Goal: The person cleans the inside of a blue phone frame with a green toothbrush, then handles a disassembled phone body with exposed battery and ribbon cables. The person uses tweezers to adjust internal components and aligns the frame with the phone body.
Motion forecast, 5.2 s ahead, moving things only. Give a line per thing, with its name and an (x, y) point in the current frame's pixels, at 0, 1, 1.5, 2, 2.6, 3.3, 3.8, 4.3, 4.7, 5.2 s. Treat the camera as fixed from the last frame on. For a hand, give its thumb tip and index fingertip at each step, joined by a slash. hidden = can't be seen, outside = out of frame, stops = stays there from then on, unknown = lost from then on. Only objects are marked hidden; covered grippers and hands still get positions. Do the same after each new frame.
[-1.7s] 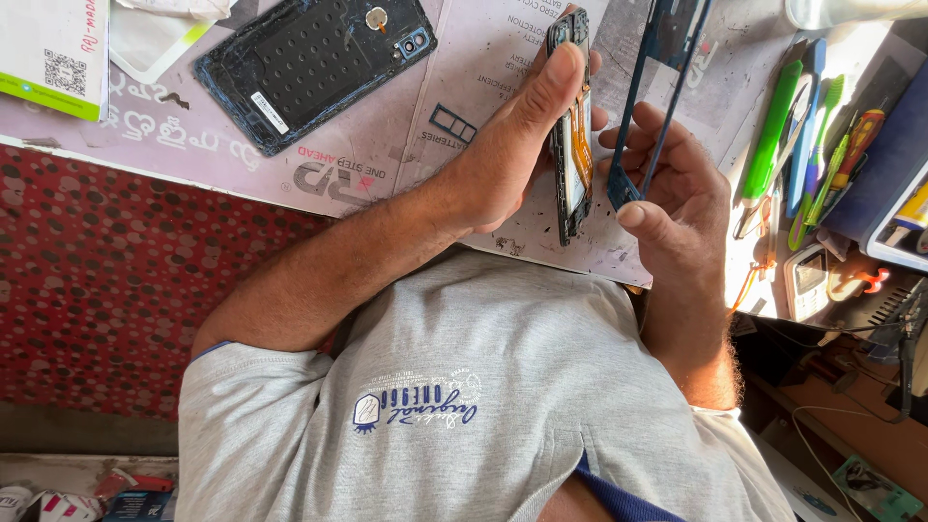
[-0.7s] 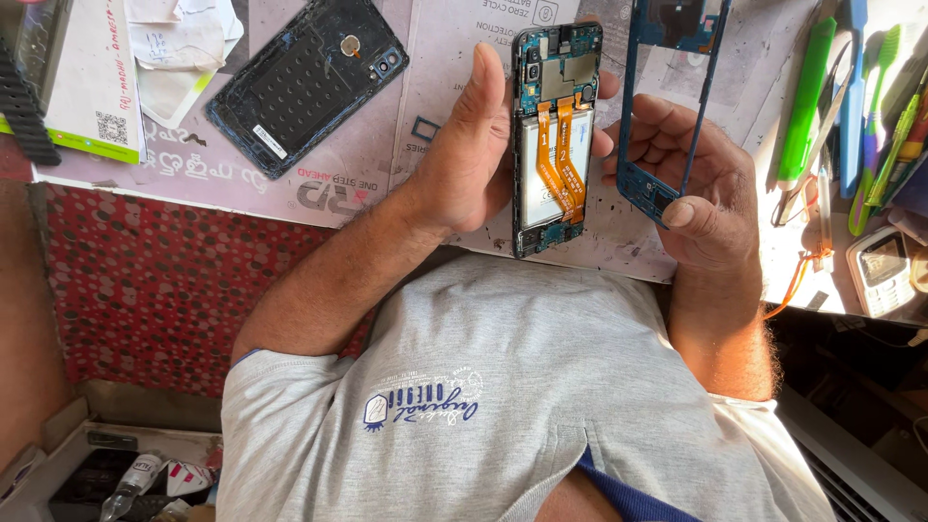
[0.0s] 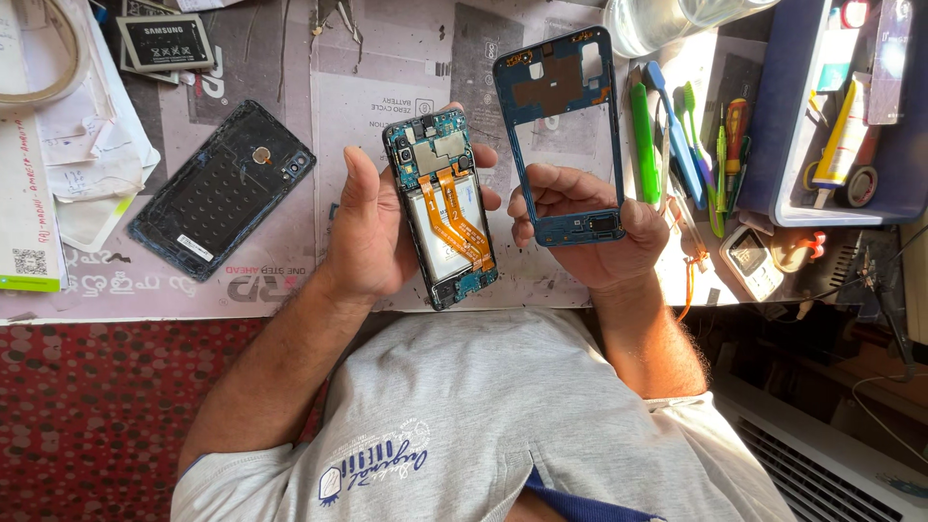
phone body with exposed battery and orange ribbon cables: (441, 207) (428, 208) (432, 205) (439, 206) (435, 205) (424, 205) (428, 203) (427, 205) stops
left hand: (338, 152)/(458, 115) (351, 159)/(464, 155) (355, 158)/(467, 156) (354, 157)/(473, 148) (356, 164)/(472, 152) (356, 166)/(463, 154) (357, 165)/(471, 151) (356, 166)/(474, 159) (354, 166)/(466, 163) (351, 166)/(459, 155)
right hand: (641, 209)/(537, 180) (637, 206)/(534, 179) (634, 208)/(532, 182) (634, 208)/(529, 181) (636, 212)/(533, 185) (636, 210)/(533, 184) (632, 211)/(530, 185) (633, 215)/(532, 188) (630, 213)/(530, 187) (621, 221)/(526, 183)

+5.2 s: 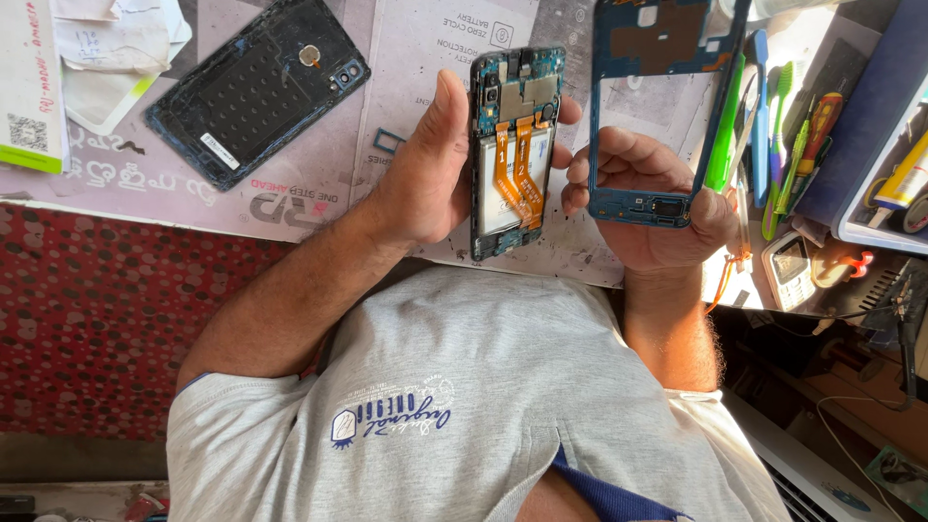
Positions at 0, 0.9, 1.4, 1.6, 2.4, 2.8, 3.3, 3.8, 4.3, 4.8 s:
phone body with exposed battery and orange ribbon cables: (515, 152) (499, 123) (509, 127) (541, 132) (504, 151) (511, 165) stops
blue phone frame: (660, 101) (504, 120) (519, 122) (549, 129) (633, 158) (626, 177) (628, 199) (575, 144) (552, 134) (526, 143)
metal tweezers: (741, 136) (741, 136) (741, 136) (741, 136) (741, 136) (741, 136) (741, 136) (741, 136) (714, 171) (760, 194)
left hand: (430, 86)/(546, 98) (392, 89)/(520, 36) (454, 123)/(518, 31) (522, 209)/(515, 40) (513, 124)/(499, 94) (544, 163)/(562, 81) (607, 240)/(650, 164) (577, 84)/(570, 72) (557, 69)/(571, 12) (534, 73)/(544, 63)
right hand: (714, 207)/(608, 145) (468, 223)/(545, 131) (483, 227)/(543, 127) (510, 241)/(547, 137) (700, 226)/(626, 160) (698, 236)/(636, 174) (683, 246)/(632, 203) (641, 193)/(644, 163) (704, 163)/(709, 165) (753, 223)/(770, 198)

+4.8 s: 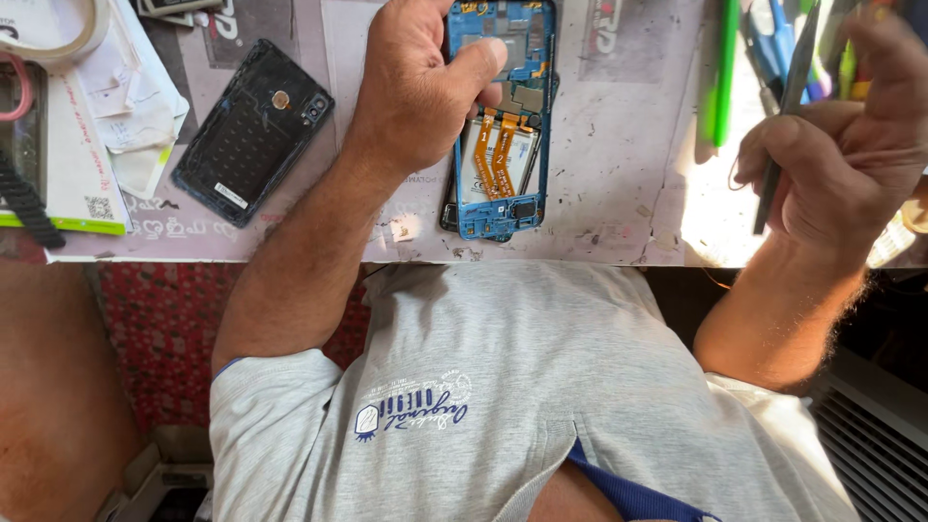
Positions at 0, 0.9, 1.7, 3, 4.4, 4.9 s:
blue phone frame: (500, 119) (491, 111) (495, 103) (493, 108) hidden (413, 121)
metal tweezers: (784, 123) (595, 127) (591, 112) (591, 122) (574, 153) (541, 149)
left hand: (493, 47)/(501, 34) (489, 54)/(501, 3) stops
right hand: (790, 159)/(807, 126) (588, 139)/(592, 126) (584, 129)/(604, 124) (578, 137)/(602, 135) (569, 164)/(589, 151) (550, 163)/(563, 159)

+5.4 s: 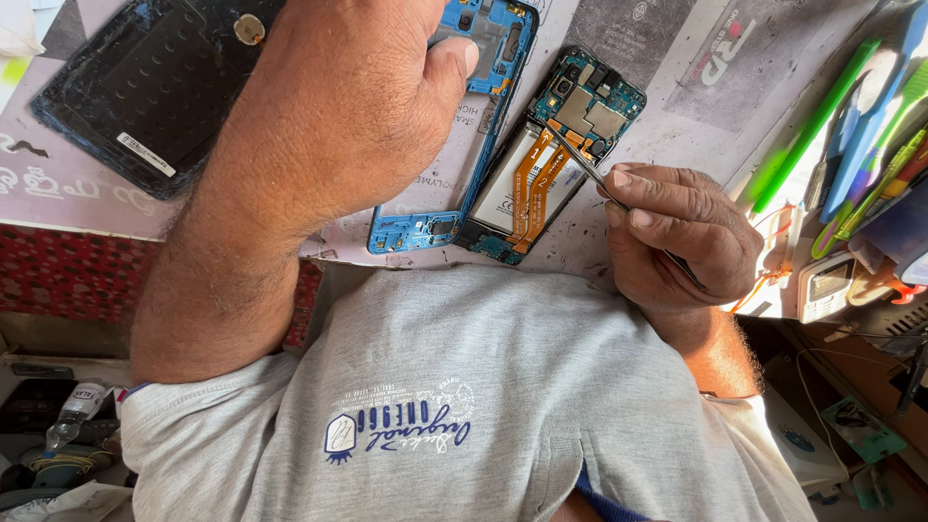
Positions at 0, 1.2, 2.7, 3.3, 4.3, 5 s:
metal tweezers: (624, 206) (626, 204) (585, 193) (587, 194) (613, 209) (607, 210)
right hand: (611, 198)/(640, 216) (611, 198)/(642, 220) (573, 198)/(598, 211) (573, 193)/(603, 209) (608, 195)/(636, 226) (585, 202)/(624, 222)

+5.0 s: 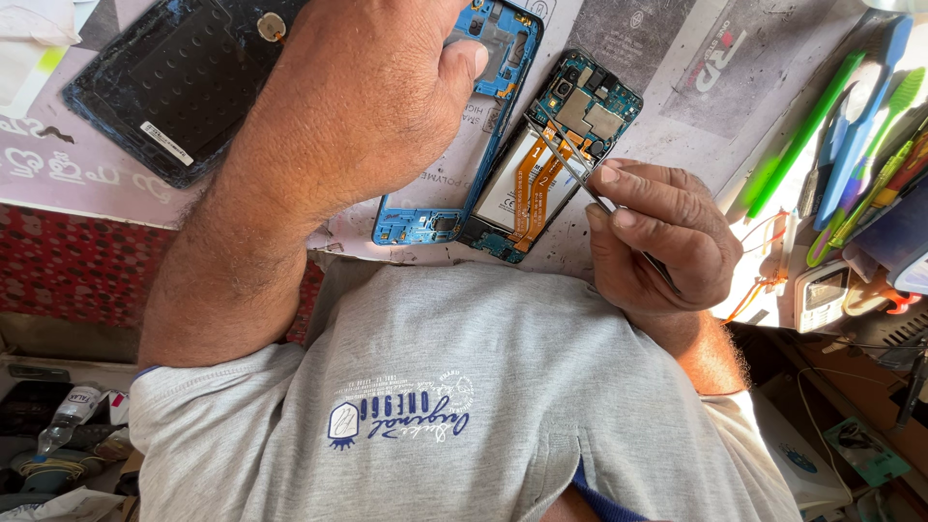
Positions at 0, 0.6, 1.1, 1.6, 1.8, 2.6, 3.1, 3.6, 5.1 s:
metal tweezers: (606, 206) (575, 186) (575, 190) (581, 190) (596, 200) (618, 205) (618, 209) (624, 210) (777, 354)
right hand: (585, 199)/(623, 216) (560, 188)/(594, 202) (561, 187)/(591, 203) (565, 187)/(594, 203) (578, 189)/(614, 212) (605, 183)/(635, 219) (604, 186)/(634, 220) (610, 183)/(640, 216) (631, 307)/(738, 259)

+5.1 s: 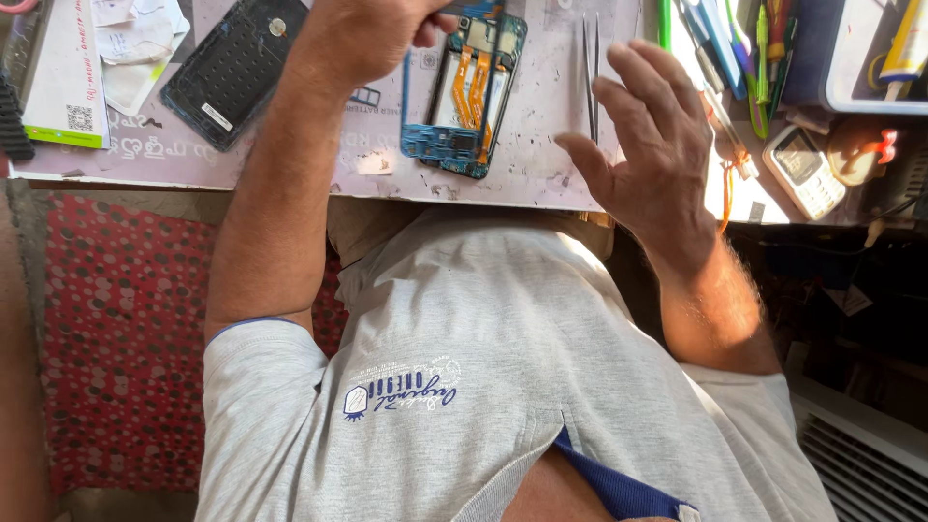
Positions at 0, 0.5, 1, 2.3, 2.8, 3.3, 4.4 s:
phone body with exposed battery and orange ribbon cables: (476, 90) (476, 90) (475, 94) (476, 94) (471, 66) (460, 59) (451, 52)
blue phone frame: hidden (520, 83) (578, 79) (574, 90) (591, 52) (503, 50) (487, 47)
right hand: (549, 141)/(601, 83) (543, 99)/(521, 47) (603, 60)/(576, 74) (637, 61)/(595, 91) (624, 17)/(571, 29) (514, 125)/(548, 10) (502, 127)/(522, 41)

